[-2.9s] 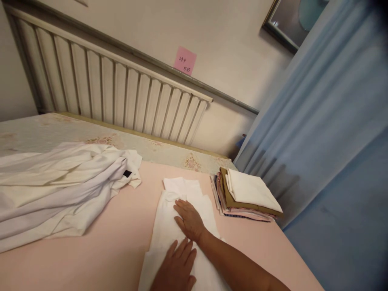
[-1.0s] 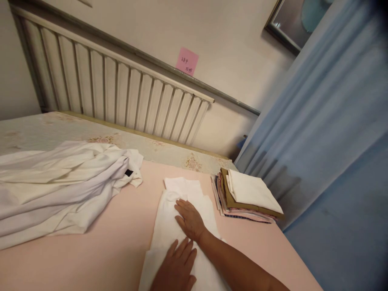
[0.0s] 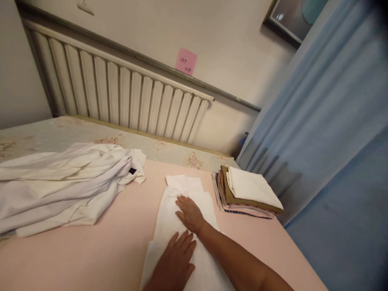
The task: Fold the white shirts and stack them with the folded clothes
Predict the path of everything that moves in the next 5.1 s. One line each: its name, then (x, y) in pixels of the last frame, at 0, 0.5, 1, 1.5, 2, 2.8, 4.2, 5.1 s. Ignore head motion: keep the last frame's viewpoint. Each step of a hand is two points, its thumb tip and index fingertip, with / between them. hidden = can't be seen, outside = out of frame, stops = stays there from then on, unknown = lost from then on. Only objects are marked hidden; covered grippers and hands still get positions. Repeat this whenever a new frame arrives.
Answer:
right hand: (177, 213)/(175, 202) (197, 260)/(193, 239) (210, 261)/(205, 242) (211, 262)/(208, 244) (212, 263)/(207, 244) (212, 264)/(207, 247) outside/(218, 273) outside/(218, 274)

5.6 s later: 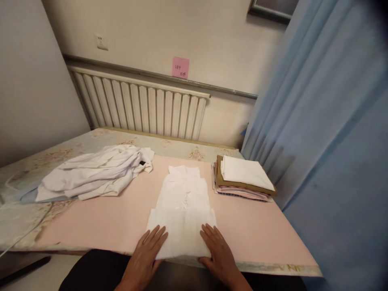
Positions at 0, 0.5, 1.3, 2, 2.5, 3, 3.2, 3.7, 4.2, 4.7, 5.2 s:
white collared shirt: (183, 209) (183, 209) (183, 209) (183, 208) (184, 210) (183, 210) (183, 219) (186, 205) (186, 203) (187, 212) (187, 210)
left hand: (157, 251)/(168, 234) (157, 251)/(168, 234) (156, 251)/(168, 234) (151, 248)/(156, 230) (149, 239)/(159, 222) (149, 226)/(160, 218) (144, 234)/(154, 226) (159, 198)/(159, 203) (162, 201)/(161, 201) (158, 214)/(161, 210) (160, 212)/(159, 211)
right hand: (203, 258)/(201, 232) (203, 258)/(201, 232) (204, 257)/(201, 233) (215, 245)/(208, 234) (215, 238)/(207, 225) (214, 225)/(207, 220) (217, 236)/(210, 230) (215, 201)/(213, 203) (213, 203)/(212, 208) (218, 211)/(216, 215) (217, 209)/(216, 211)

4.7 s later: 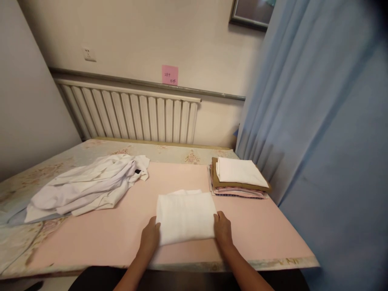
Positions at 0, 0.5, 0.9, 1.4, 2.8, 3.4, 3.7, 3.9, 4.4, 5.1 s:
left hand: (157, 222)/(159, 219) (158, 220)/(158, 220) (163, 217)/(159, 208) (189, 215)/(189, 205) (182, 215)/(183, 205) (176, 216)/(175, 203) (173, 215)/(174, 203) (173, 215)/(174, 203) (173, 215)/(173, 203) (171, 212)/(171, 202)
right hand: (217, 214)/(215, 218) (215, 212)/(215, 213) (215, 212)/(215, 214) (216, 216)/(217, 211) (192, 214)/(188, 208) (192, 216)/(188, 209) (192, 216)/(188, 210) (192, 216)/(188, 210) (192, 216)/(188, 209) (201, 209)/(200, 201)

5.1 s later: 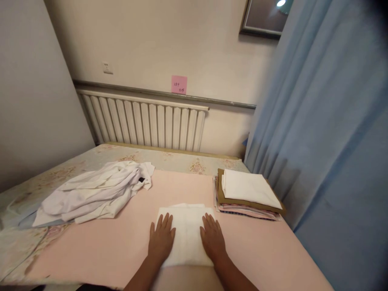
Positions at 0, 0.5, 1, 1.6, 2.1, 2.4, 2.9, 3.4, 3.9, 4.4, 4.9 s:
left hand: (172, 228)/(172, 216) (192, 223)/(193, 211) (186, 223)/(186, 211) (172, 229)/(171, 217) (172, 229)/(171, 216) (171, 229)/(171, 217) (172, 229)/(171, 216) (175, 223)/(175, 212) (193, 220)/(193, 209) (186, 217)/(185, 206) (177, 221)/(176, 210)
right hand: (203, 227)/(203, 218) (204, 227)/(203, 217) (204, 227)/(203, 217) (198, 225)/(197, 217) (181, 224)/(181, 213) (183, 219)/(185, 208) (197, 218)/(200, 209) (202, 227)/(205, 216) stops

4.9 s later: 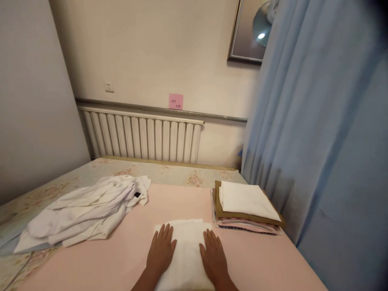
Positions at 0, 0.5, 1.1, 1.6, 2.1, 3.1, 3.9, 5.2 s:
left hand: (174, 240)/(173, 228) (166, 252)/(165, 237) (165, 253)/(164, 238) unknown

